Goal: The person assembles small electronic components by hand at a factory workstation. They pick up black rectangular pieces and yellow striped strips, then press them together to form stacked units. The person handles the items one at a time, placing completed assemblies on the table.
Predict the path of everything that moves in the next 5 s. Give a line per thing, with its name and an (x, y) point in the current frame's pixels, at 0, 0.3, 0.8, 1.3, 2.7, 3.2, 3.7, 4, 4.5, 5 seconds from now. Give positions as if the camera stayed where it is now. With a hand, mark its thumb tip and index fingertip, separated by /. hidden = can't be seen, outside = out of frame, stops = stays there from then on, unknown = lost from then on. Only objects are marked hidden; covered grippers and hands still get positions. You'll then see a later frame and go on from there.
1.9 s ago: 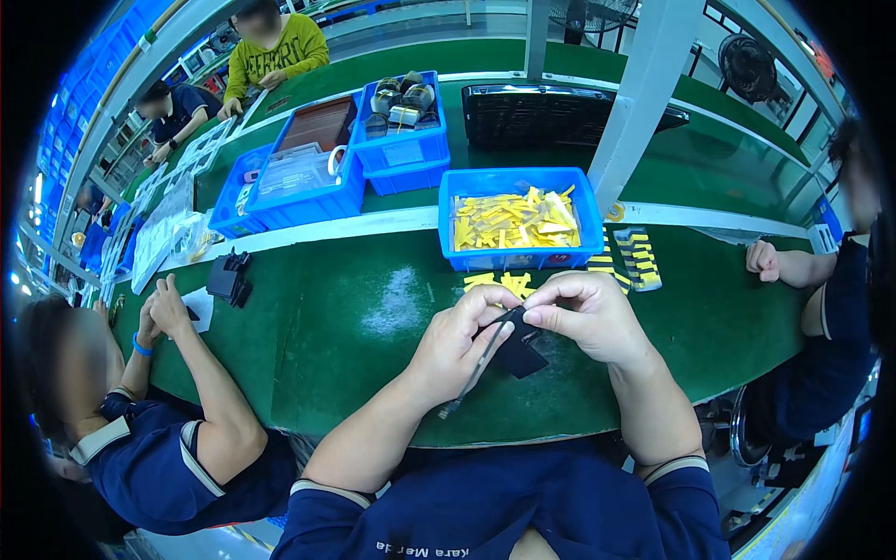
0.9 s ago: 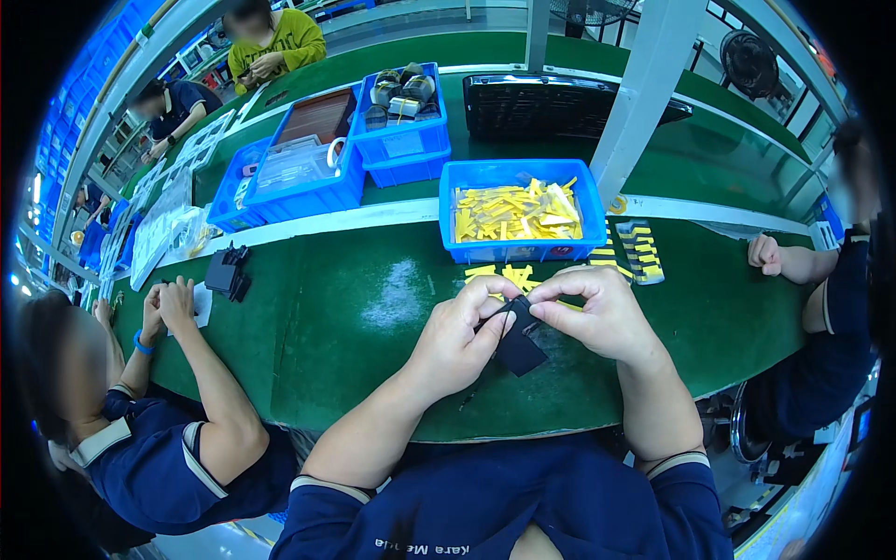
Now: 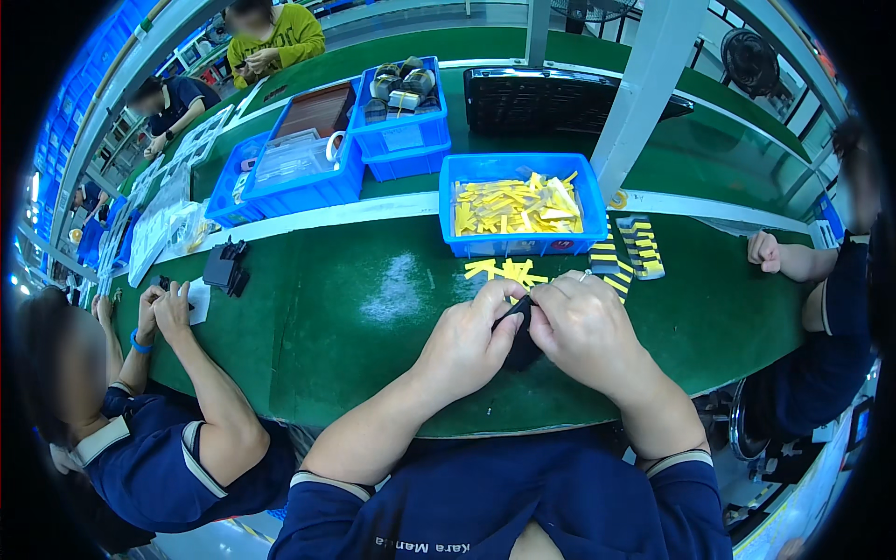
black rectangular piece: (519, 336) (516, 337) (513, 334) (516, 336) (515, 331) (521, 335) (521, 335) (529, 337) (524, 317) (519, 320)
clear plastic film strip: (527, 350) (541, 346) (484, 353) (493, 350) (493, 355) (492, 361) (488, 364) (509, 343) hidden hidden
right hand: (540, 313)/(547, 307) (541, 308)/(542, 301) (544, 298)/(539, 293) (543, 306)/(538, 306) (540, 301)/(543, 302) (532, 301)/(531, 298) (544, 305)/(541, 300) (552, 311)/(556, 306) (539, 298)/(542, 290) (526, 311)/(535, 301)

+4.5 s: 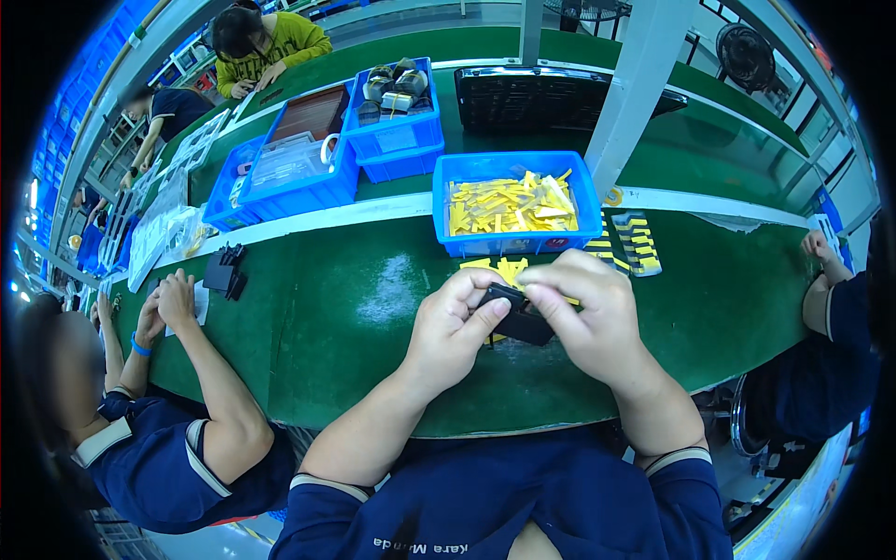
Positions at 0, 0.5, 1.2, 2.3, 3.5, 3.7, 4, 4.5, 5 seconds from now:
black rectangular piece: (518, 316) (513, 320) (512, 333) (510, 345) (512, 329) (511, 332) (508, 323) (504, 306) (514, 295)
left hand: (504, 305)/(506, 288) (504, 302)/(500, 288) (504, 315)/(504, 302) (495, 298)/(508, 286) (511, 320)/(503, 291) (513, 323)/(503, 296) (507, 312)/(500, 284) (491, 297)/(486, 286) (489, 307)/(486, 266)
right hand: (532, 297)/(535, 289) (520, 310)/(528, 300) (515, 321)/(529, 309) (524, 308)/(519, 296) (528, 310)/(525, 299) (529, 311)/(531, 303) (523, 304)/(524, 295) (520, 288)/(515, 279) (540, 264)/(536, 256)

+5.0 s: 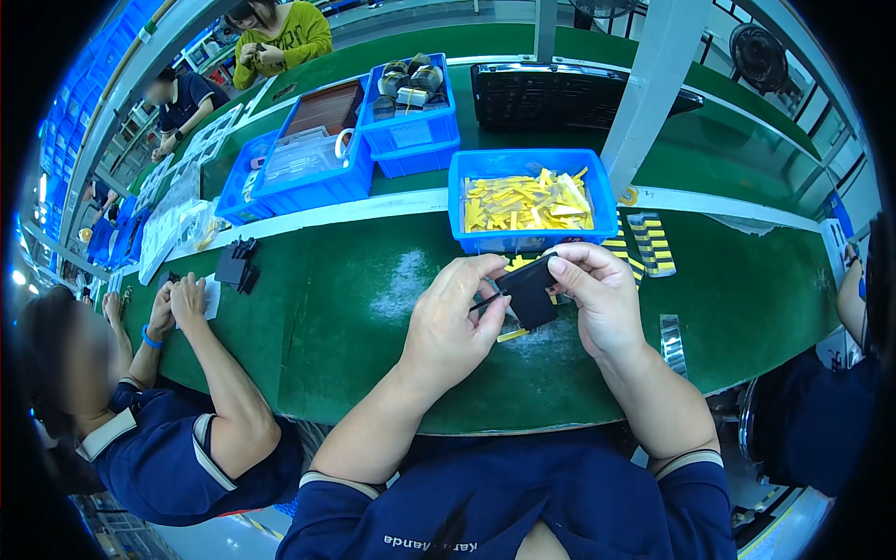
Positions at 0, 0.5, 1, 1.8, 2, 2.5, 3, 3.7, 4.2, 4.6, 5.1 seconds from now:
black rectangular piece: (528, 293) (519, 299) (520, 301) (515, 299) (513, 303) (512, 303) (512, 303) (515, 296) stops
left hand: (503, 304)/(501, 263) (506, 301)/(502, 280) (504, 298)/(499, 284) (498, 288)/(495, 284) (505, 291)/(503, 284) (502, 299)/(499, 289) (503, 295)/(500, 283) (498, 294)/(512, 274) stops
right hand: (555, 261)/(551, 253) (528, 280)/(523, 270) (525, 285)/(519, 274) (526, 280)/(514, 272) (524, 282)/(512, 273) (522, 289)/(511, 281) (523, 287)/(512, 280) (530, 272)/(521, 271) stops

